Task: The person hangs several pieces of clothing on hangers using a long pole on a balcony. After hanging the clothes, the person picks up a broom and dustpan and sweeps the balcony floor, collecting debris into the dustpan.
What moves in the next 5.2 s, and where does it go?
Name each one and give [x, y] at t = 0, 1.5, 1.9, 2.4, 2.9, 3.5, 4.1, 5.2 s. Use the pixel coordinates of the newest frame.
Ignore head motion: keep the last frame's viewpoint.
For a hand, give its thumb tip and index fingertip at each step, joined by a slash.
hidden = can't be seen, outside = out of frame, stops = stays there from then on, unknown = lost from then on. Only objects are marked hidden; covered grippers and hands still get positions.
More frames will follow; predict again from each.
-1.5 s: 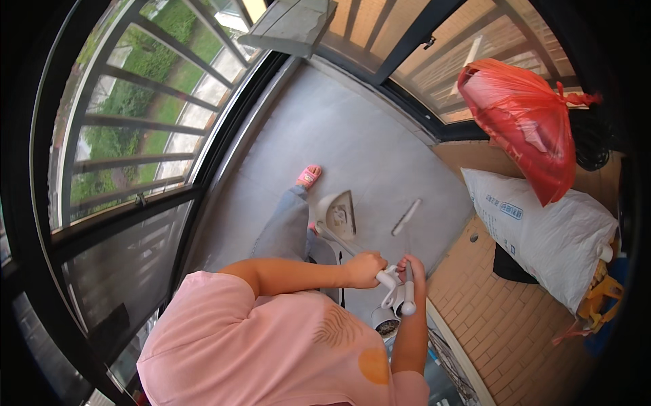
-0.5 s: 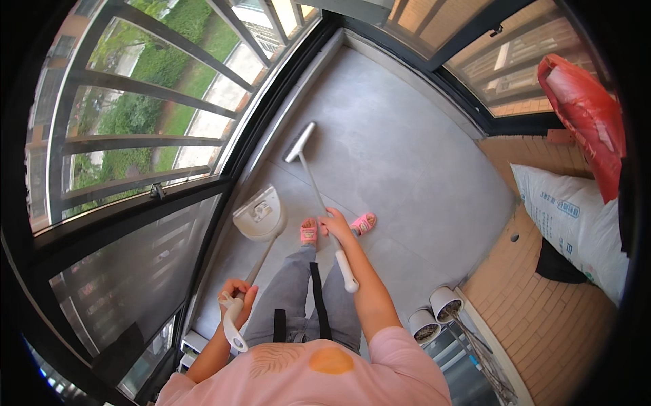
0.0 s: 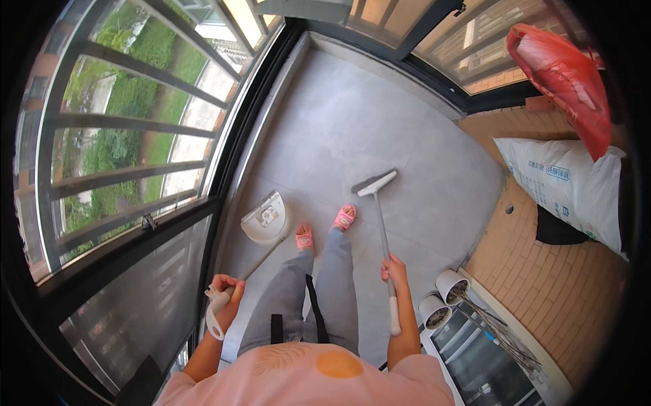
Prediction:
broom with grey handle and white head: [376, 184] [319, 52] [353, 57] [411, 83] [412, 166] [372, 98] [422, 146] [463, 147]
white long-handled dustpan: [267, 220] [315, 116] [320, 108] [338, 102] [355, 112] [354, 134] [358, 129] [419, 134]
left hand: [241, 285]/[233, 284] [255, 168]/[249, 168] [255, 149]/[249, 148] [273, 136]/[267, 134] [279, 127]/[276, 122] [278, 134]/[275, 128] [289, 129]/[284, 124] [373, 122]/[373, 114]
right hand: [381, 261]/[384, 250] [339, 99]/[340, 92] [369, 115]/[371, 114] [390, 153]/[390, 151] [367, 224]/[372, 222] [338, 164]/[345, 157] [368, 225]/[371, 216] [423, 185]/[425, 183]

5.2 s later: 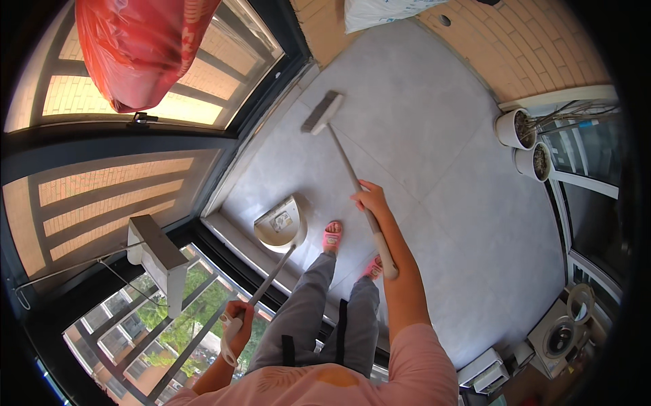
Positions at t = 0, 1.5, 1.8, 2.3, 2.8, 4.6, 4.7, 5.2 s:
broom with grey handle and white head: [323, 113] [428, 152] [414, 91] [483, 198] [443, 187] [435, 126] [419, 114] [477, 152]
white long-handled dustpan: [281, 224] [323, 193] [358, 204] [397, 229] [416, 235] [395, 193] [393, 187] [376, 156]
left hand: [252, 309]/[246, 307] [271, 290]/[265, 288] [283, 295]/[275, 291] [325, 306]/[318, 302] [350, 318]/[345, 314] [325, 247]/[316, 244] [325, 242]/[316, 238] [307, 221]/[297, 217]
right hand: [353, 197]/[357, 180] [442, 276]/[445, 257] [413, 166]/[415, 155] [470, 282]/[472, 272] [446, 277]/[442, 261] [451, 244]/[448, 225] [426, 212]/[424, 196] [478, 245]/[479, 234]

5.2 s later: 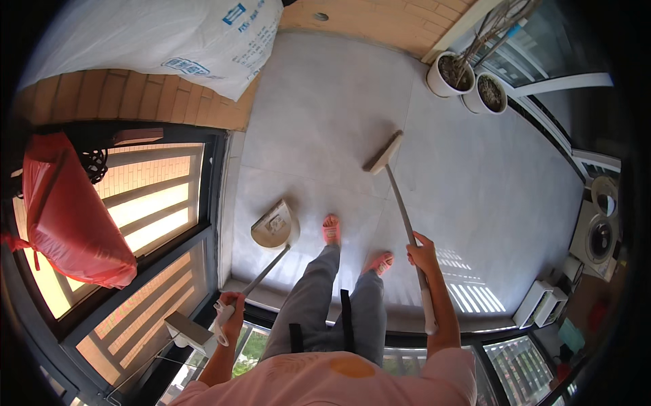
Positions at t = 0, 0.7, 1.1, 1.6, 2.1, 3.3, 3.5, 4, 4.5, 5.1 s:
broom with grey handle and white head: [384, 153] [265, 114] [270, 93] [282, 55] [312, 29] [349, 69] [396, 95] [398, 51] [436, 150] [436, 103]
white long-handled dustpan: [276, 225] [272, 227] [282, 215] [298, 185] [310, 168] [295, 161] [304, 162] [324, 152] [333, 142] [352, 167]
left hand: [242, 298]/[237, 297] [232, 297]/[226, 297] [243, 290]/[236, 290] [254, 277]/[246, 276] [261, 254]/[252, 252] [249, 234]/[244, 233] [255, 229]/[250, 228] [255, 221]/[247, 217] [253, 209]/[246, 205] [268, 217]/[260, 213]
right hand: [407, 247]/[411, 232] [292, 166]/[296, 155] [309, 154]/[307, 145] [310, 113]/[310, 106] [344, 75]/[341, 75] [377, 154]/[378, 146] [409, 194]/[412, 185] [398, 117]/[401, 114] [418, 235]/[423, 228] [415, 166]/[417, 160]

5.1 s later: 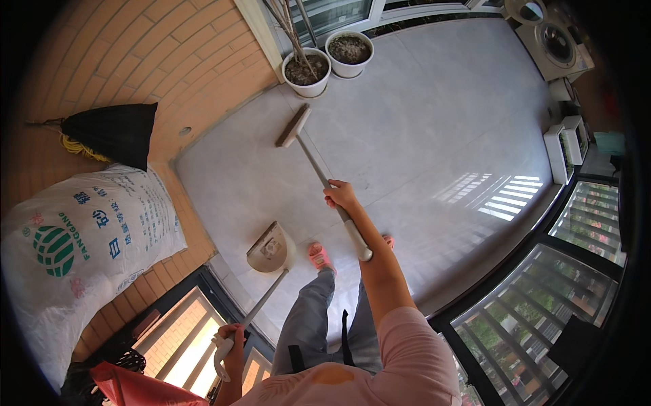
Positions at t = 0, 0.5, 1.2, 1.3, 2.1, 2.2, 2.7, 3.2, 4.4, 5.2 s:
broom with grey handle and white head: [295, 126] [395, 156] [397, 170] [397, 169] [389, 148] [374, 129] [413, 157] [473, 140] [440, 176] [405, 158]
white long-handled dustpan: [271, 249] [296, 238] [332, 231] [333, 232] [375, 205] [382, 201] [393, 198] [409, 189] [402, 196] [379, 211]
left hand: [241, 329]/[236, 329] [253, 325]/[248, 325] [271, 323]/[265, 325] [273, 319]/[267, 321] [340, 286]/[340, 284] [348, 279]/[349, 279] [369, 272]/[369, 269] [383, 253]/[383, 253] [365, 238]/[364, 236] [341, 257]/[339, 258]
right hand: [325, 191]/[326, 181] [421, 239]/[422, 227] [433, 250]/[428, 238] [441, 254]/[436, 241] [451, 228]/[444, 216] [425, 204]/[419, 193] [445, 236]/[442, 225] [480, 213]/[480, 206] [453, 269]/[454, 256] [412, 251]/[417, 237]

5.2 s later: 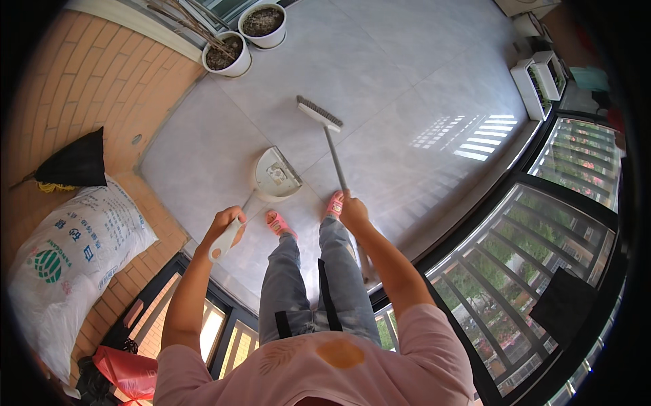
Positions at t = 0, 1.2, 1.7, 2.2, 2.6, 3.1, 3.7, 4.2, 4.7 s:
broom with grey handle and white head: [319, 115] [247, 176] [263, 261] [319, 170] [267, 230] [340, 164] [420, 95] [430, 127] [383, 41]
white long-handled dustpan: [276, 175] [258, 269] [267, 282] [268, 277] [281, 256] [281, 232] [341, 141] [381, 100] [345, 86]
left hand: [244, 224]/[241, 225] [257, 326]/[255, 327] [269, 328]/[267, 329] [271, 320]/[270, 323] [266, 305]/[265, 305] [231, 322]/[235, 326] [258, 253]/[267, 258] [282, 184]/[287, 189] [265, 165]/[270, 174]
right hand: [343, 207]/[348, 192] [333, 217]/[327, 203] [334, 290]/[330, 278] [358, 229]/[358, 222] [350, 294]/[347, 277] [390, 243]/[386, 225] [461, 153]/[454, 144] [480, 172]/[471, 167] [440, 113]/[431, 102]

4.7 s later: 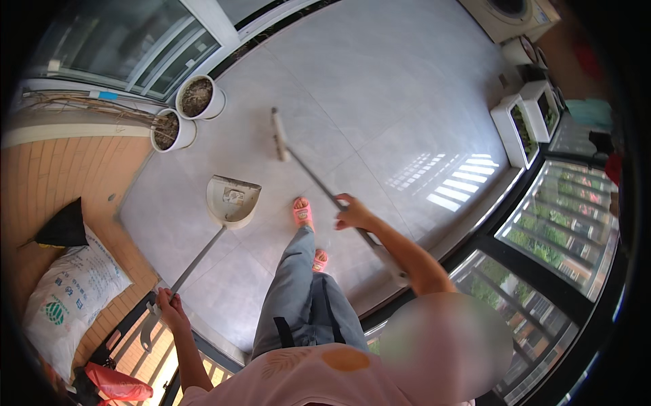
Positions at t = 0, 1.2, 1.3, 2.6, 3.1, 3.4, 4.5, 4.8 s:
broom with grey handle and white head: [280, 135] [363, 170] [371, 160] [284, 38] [328, 10] [386, 24] [422, 70] [451, 66]
white long-handled dustpan: [233, 201] [293, 142] [295, 140] [298, 80] [285, 54] [301, 49] [386, 38] [412, 46]
left hand: [158, 291]/[163, 295] [179, 242]/[186, 247] [182, 241]/[189, 246] [200, 161]/[207, 171] [189, 123]/[192, 132] [196, 101]/[200, 111] [311, 10]/[310, 19] [351, 7]/[348, 13]
right hand: [339, 218]/[336, 201] [420, 225]/[411, 219] [427, 217]/[419, 212] [346, 93]/[338, 88] [368, 55]/[367, 52] [417, 72]/[418, 72] [471, 133]/[458, 127] [482, 125]/[475, 121]

